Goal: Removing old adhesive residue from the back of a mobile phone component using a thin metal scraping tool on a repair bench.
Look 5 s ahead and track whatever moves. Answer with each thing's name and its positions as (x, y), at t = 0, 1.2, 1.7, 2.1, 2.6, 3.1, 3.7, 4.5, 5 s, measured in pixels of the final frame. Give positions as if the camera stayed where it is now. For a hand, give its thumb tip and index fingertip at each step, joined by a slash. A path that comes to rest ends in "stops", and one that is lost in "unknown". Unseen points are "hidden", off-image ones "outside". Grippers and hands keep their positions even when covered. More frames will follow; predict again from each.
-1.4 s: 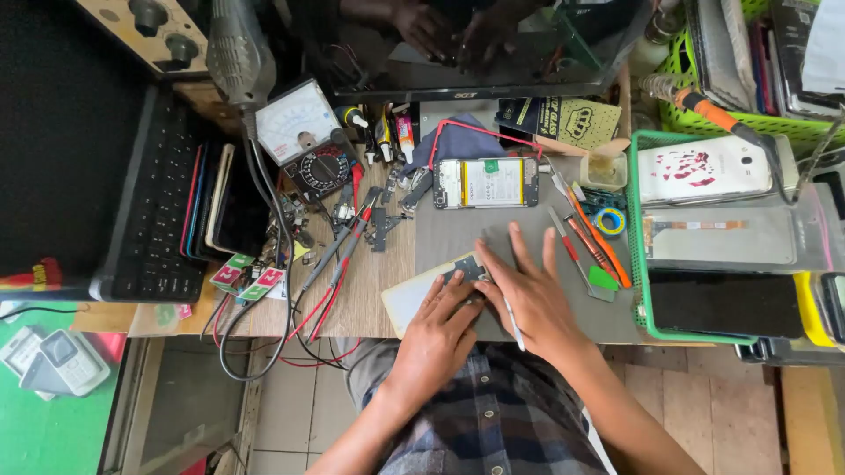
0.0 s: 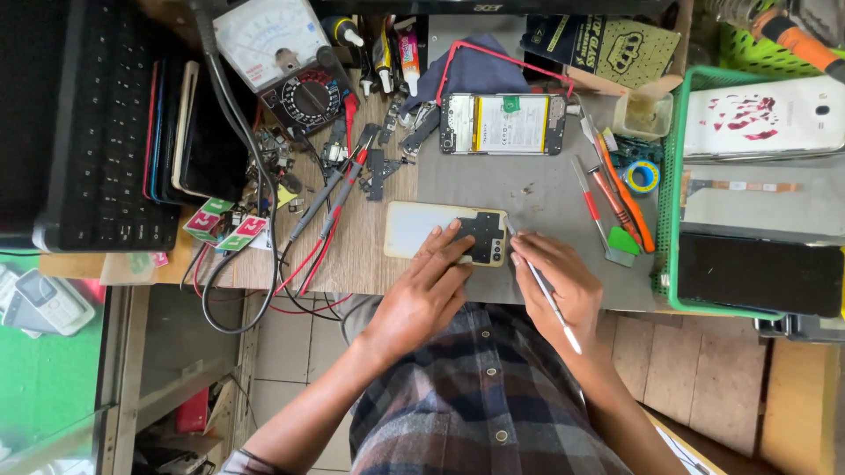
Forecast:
gold phone back cover: (445, 234) (459, 244) stops
thin metal scraping tool: (544, 286) (553, 287) (529, 300) (520, 298) (516, 295) (514, 294) (513, 295) (509, 289) (512, 286)
left hand: (465, 275)/(477, 266) (491, 292)/(466, 247) (489, 279)/(481, 237) (489, 275)/(483, 234) stops
right hand: (515, 252)/(512, 236) (527, 254)/(526, 242) (501, 266)/(500, 259) (498, 264)/(497, 253) (495, 256)/(495, 247) (495, 259)/(494, 248) (496, 259)/(493, 250) (496, 258)/(490, 245) (494, 253)/(490, 240)

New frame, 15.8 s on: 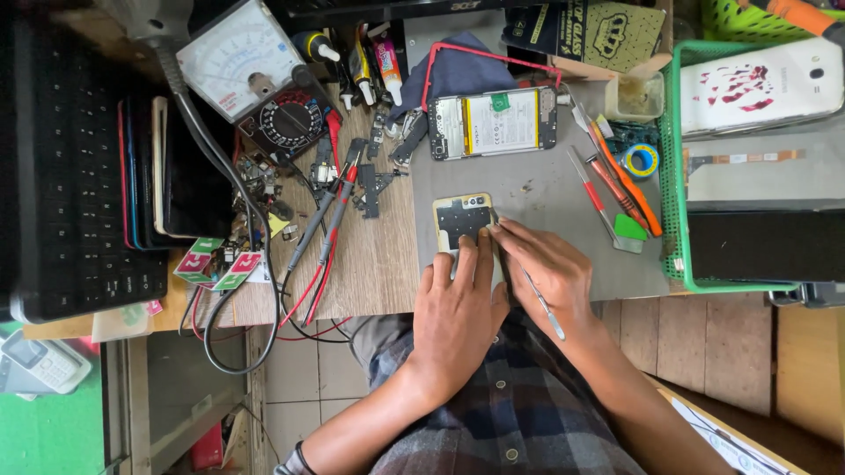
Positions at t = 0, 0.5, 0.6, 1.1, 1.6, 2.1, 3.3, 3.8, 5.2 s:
thin metal scraping tool: (528, 276) (528, 270) (529, 274) (525, 260) (526, 269) (526, 257) (575, 245) (609, 242) (589, 241)
left hand: (498, 284)/(484, 237) (498, 283)/(484, 238) (498, 284)/(484, 237) (500, 283)/(484, 236) (497, 284)/(483, 235) (498, 284)/(484, 235) (523, 267)/(489, 209) (542, 275)/(510, 182) (490, 262)/(499, 217)
right hand: (502, 235)/(494, 227) (498, 229)/(496, 218) (497, 231)/(499, 223) (497, 223)/(493, 215) (506, 230)/(492, 222) (499, 217)/(493, 214) (536, 209)/(533, 198) (573, 210)/(572, 191) (548, 214)/(545, 197)

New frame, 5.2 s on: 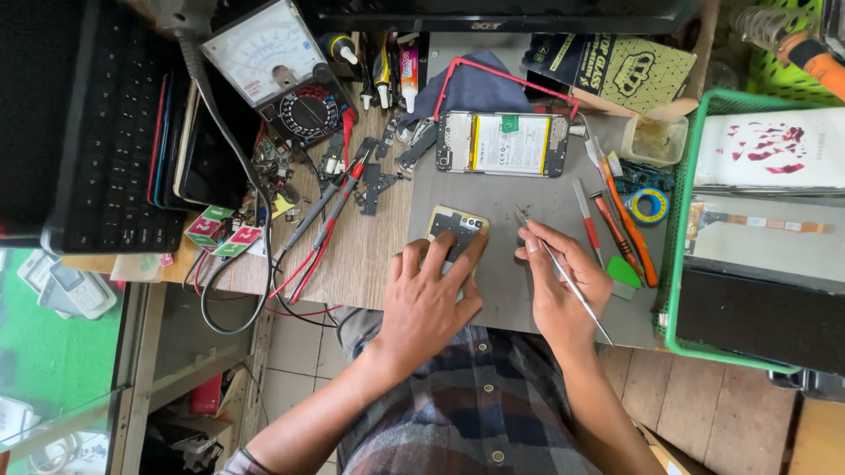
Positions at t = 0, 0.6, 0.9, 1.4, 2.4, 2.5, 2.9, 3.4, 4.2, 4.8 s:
thin metal scraping tool: (564, 276) (534, 291) (518, 291) (515, 294) (515, 284) (516, 288) (520, 295) stops
right hand: (529, 242)/(529, 224) (504, 251)/(499, 244) (498, 252)/(488, 251) (496, 253)/(487, 256) (494, 243)/(484, 244) (494, 248)/(486, 249) (496, 253)/(489, 254) (495, 255)/(483, 259) stops

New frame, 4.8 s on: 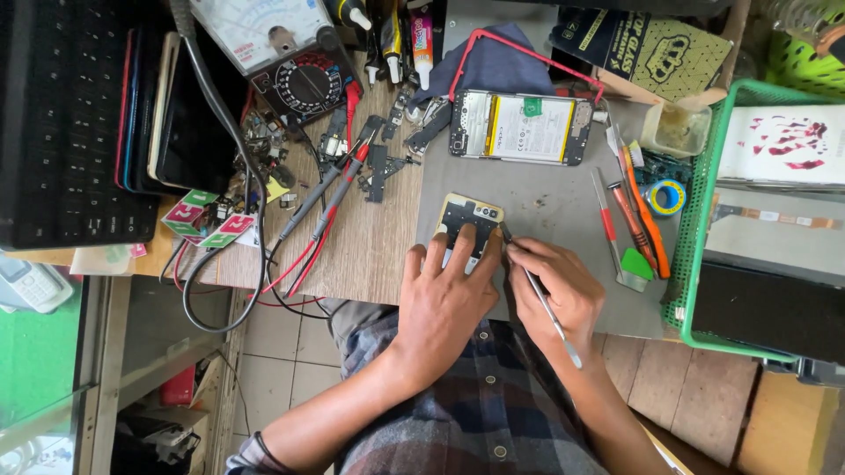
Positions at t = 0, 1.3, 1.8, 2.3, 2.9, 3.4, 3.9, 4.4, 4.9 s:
thin metal scraping tool: (540, 294) (518, 299) (515, 299) (518, 296) (521, 294) (522, 288) stops
right hand: (518, 252)/(506, 253) (505, 251)/(496, 248) (500, 253)/(491, 250) (503, 247)/(492, 246) (504, 248)/(493, 245) (506, 241)/(494, 241) (512, 244)/(497, 242) (513, 239)/(496, 238) (513, 236)/(498, 237)

